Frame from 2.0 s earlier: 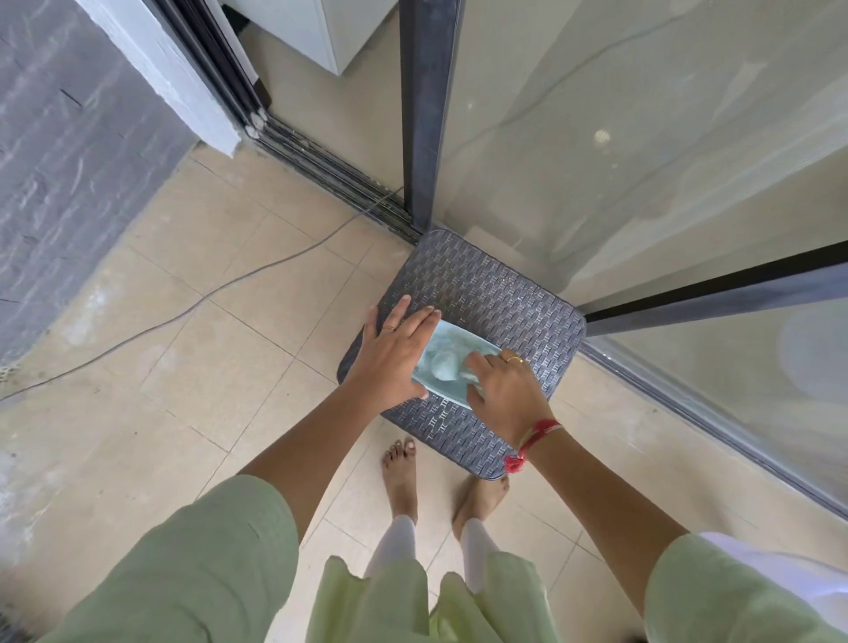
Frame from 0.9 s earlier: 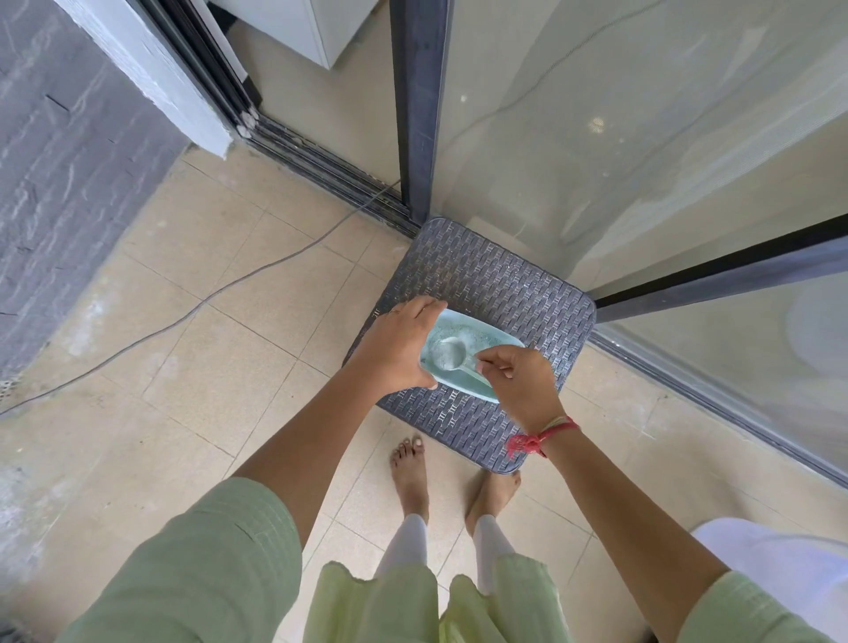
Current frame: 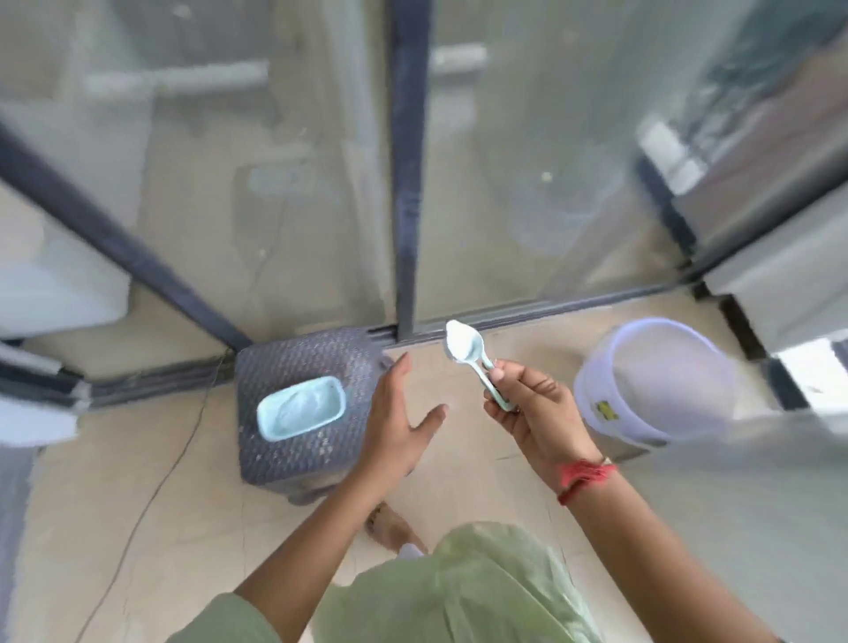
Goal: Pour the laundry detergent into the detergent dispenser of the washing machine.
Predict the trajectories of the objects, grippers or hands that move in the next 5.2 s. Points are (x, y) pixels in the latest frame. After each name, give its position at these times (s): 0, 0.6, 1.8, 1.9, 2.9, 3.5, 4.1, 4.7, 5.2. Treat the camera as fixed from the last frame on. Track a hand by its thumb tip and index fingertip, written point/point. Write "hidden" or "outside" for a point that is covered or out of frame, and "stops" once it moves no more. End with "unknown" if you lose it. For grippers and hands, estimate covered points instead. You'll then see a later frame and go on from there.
small pale green detergent scoop: (469, 350) outside outside outside outside outside outside outside outside
left hand: (459, 407)/(422, 361) outside outside outside outside outside outside outside outside
right hand: (506, 381)/(501, 378) outside outside outside outside outside outside outside outside

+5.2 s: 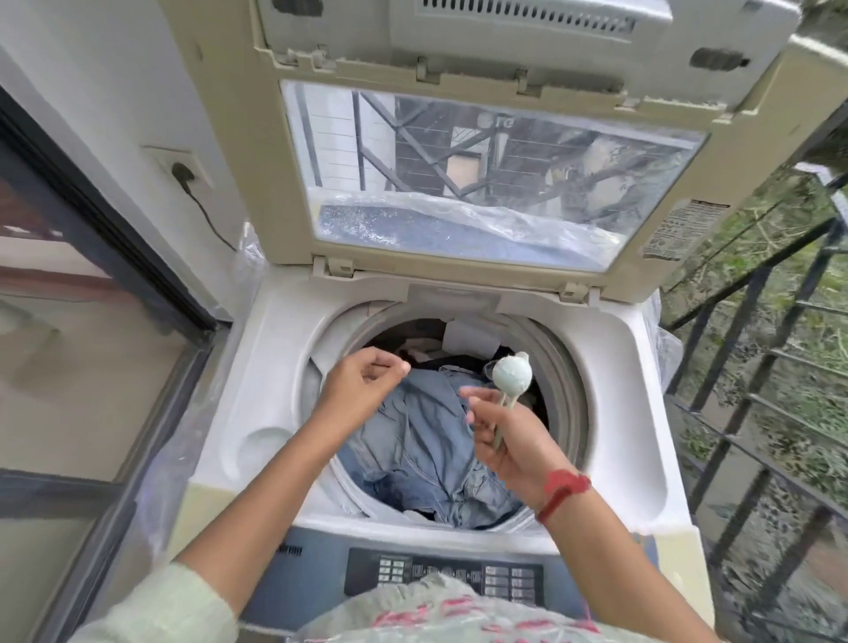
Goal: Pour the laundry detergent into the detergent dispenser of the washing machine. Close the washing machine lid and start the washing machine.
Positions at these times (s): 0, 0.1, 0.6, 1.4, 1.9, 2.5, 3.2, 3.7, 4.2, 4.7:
small pale green detergent scoop: (510, 381) (487, 416) outside outside outside outside hidden hidden hidden hidden
left hand: (403, 370)/(401, 373) (373, 410)/(375, 405) outside unknown
right hand: (465, 411)/(457, 399) (447, 443)/(444, 435) outside outside outside outside outside outside (515, 370)/(525, 336) outside

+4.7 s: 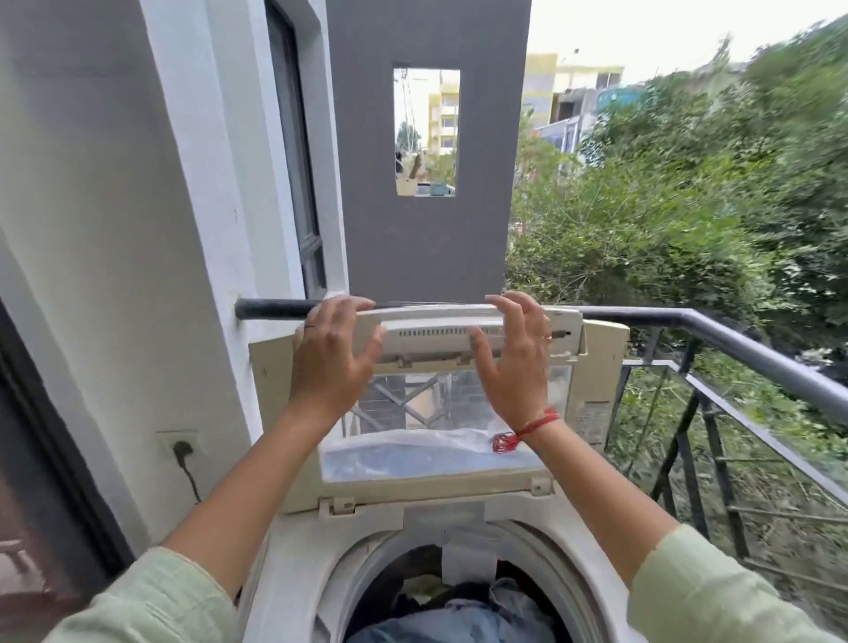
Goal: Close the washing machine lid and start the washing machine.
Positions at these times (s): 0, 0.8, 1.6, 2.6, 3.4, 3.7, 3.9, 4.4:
washing machine lid with window: (437, 411) (458, 431) (468, 580) (463, 589) stops
left hand: (379, 320)/(370, 304) (422, 412)/(381, 345) outside outside outside outside outside outside
right hand: (477, 325)/(491, 301) (434, 368)/(495, 373) outside outside outside outside outside outside

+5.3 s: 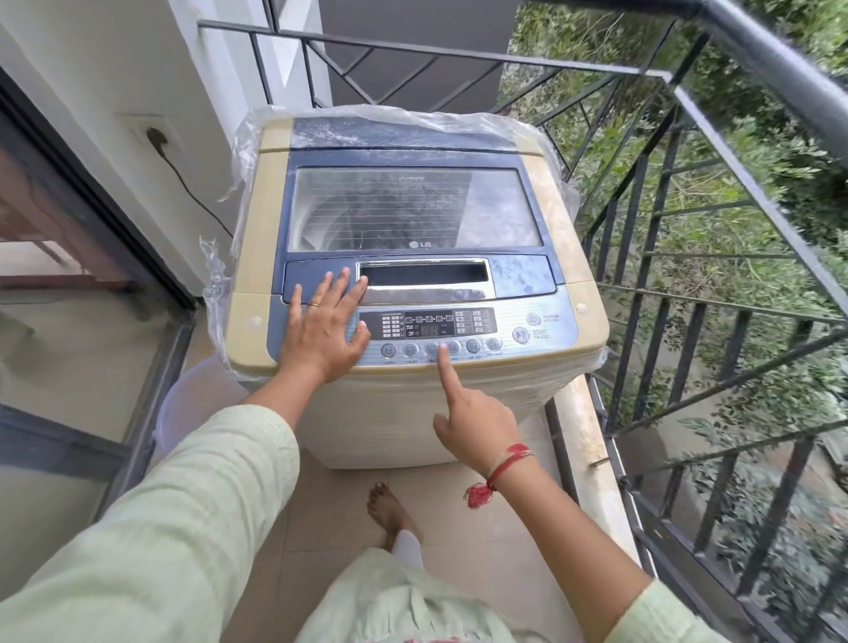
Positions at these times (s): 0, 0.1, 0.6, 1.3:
right hand: (450, 408)/(445, 336) (465, 405)/(457, 336) (473, 406)/(462, 338) (514, 389)/(519, 324)

